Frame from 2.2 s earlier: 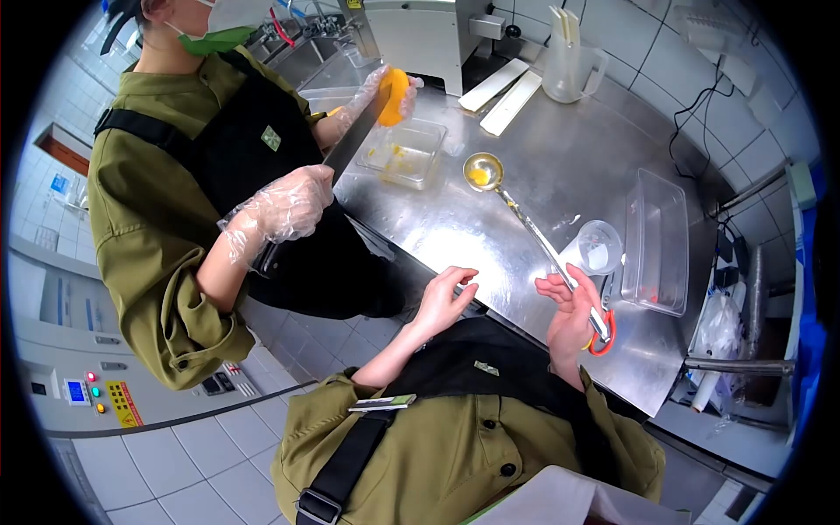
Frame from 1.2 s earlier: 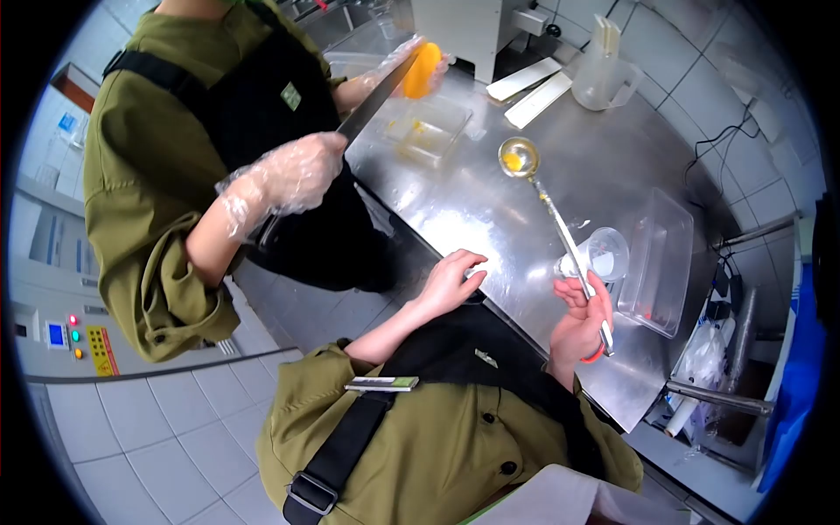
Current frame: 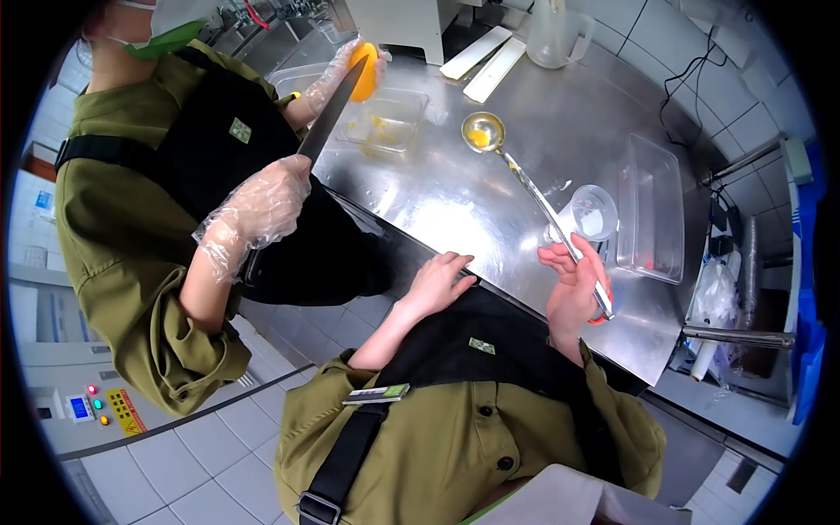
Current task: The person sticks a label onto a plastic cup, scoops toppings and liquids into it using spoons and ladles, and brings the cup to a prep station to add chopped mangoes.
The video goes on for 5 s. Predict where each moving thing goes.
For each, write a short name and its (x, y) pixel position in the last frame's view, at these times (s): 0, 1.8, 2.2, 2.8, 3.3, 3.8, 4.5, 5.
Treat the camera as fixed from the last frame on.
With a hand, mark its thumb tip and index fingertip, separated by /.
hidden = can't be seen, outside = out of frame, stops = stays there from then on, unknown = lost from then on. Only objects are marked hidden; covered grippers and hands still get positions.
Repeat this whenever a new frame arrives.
long-handled steel ladle: (533, 192) hidden (527, 184) (533, 183) (541, 185) stops

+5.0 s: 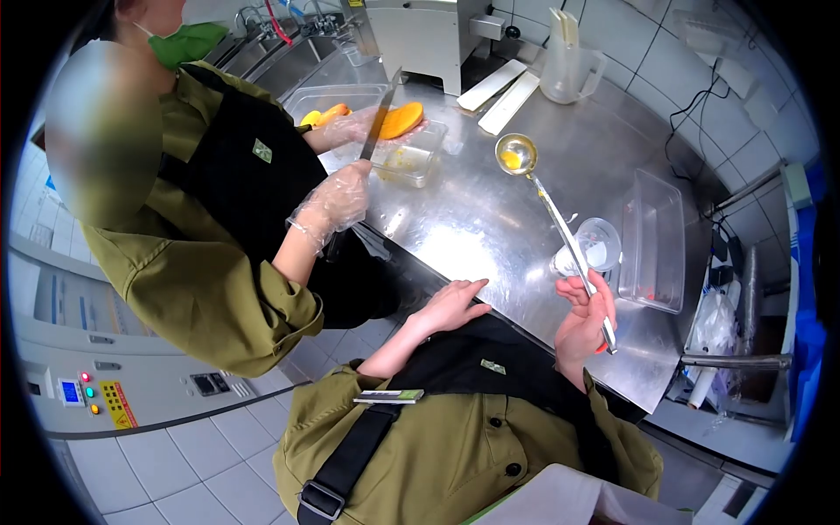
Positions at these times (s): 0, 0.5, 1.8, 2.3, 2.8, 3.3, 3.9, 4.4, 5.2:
long-handled steel ladle: (555, 217) (557, 231) (553, 234) (542, 230) (564, 235) (668, 247) (661, 227) (623, 198) (635, 216)
clear plastic cup: (595, 247) (595, 247) (595, 247) (595, 247) (595, 247) (595, 247) (558, 252) (510, 239) (520, 245)
left hand: (487, 308)/(485, 279) (483, 311)/(482, 283) (485, 309)/(483, 282) (477, 302)/(473, 276) (486, 303)/(488, 280) (563, 286)/(549, 232) (560, 285)/(536, 226) (521, 270)/(482, 222) (526, 277)/(491, 225)
right hand: (601, 296)/(589, 269) (593, 297)/(582, 273) (585, 288)/(572, 267) (574, 280)/(562, 258) (592, 282)/(581, 256) (684, 337)/(678, 306) (687, 331)/(682, 300) (669, 291)/(655, 261) (671, 308)/(661, 278)

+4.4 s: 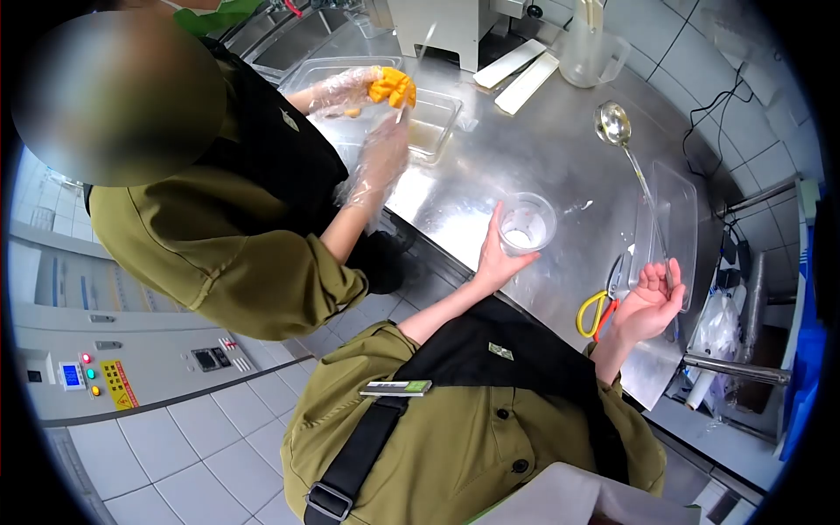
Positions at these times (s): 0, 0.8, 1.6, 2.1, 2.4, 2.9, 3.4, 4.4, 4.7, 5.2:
long-handled steel ladle: (646, 192) (656, 212) (658, 221) (653, 221) (655, 220) (653, 218) (650, 211) (635, 209) stops
right hand: (684, 293)/(673, 261) (684, 311)/(677, 278) (683, 321)/(677, 289) (680, 323)/(675, 291) (678, 322)/(673, 290) (679, 321)/(672, 288) (679, 313)/(671, 281) (672, 307)/(662, 277) (670, 305)/(660, 273) unknown

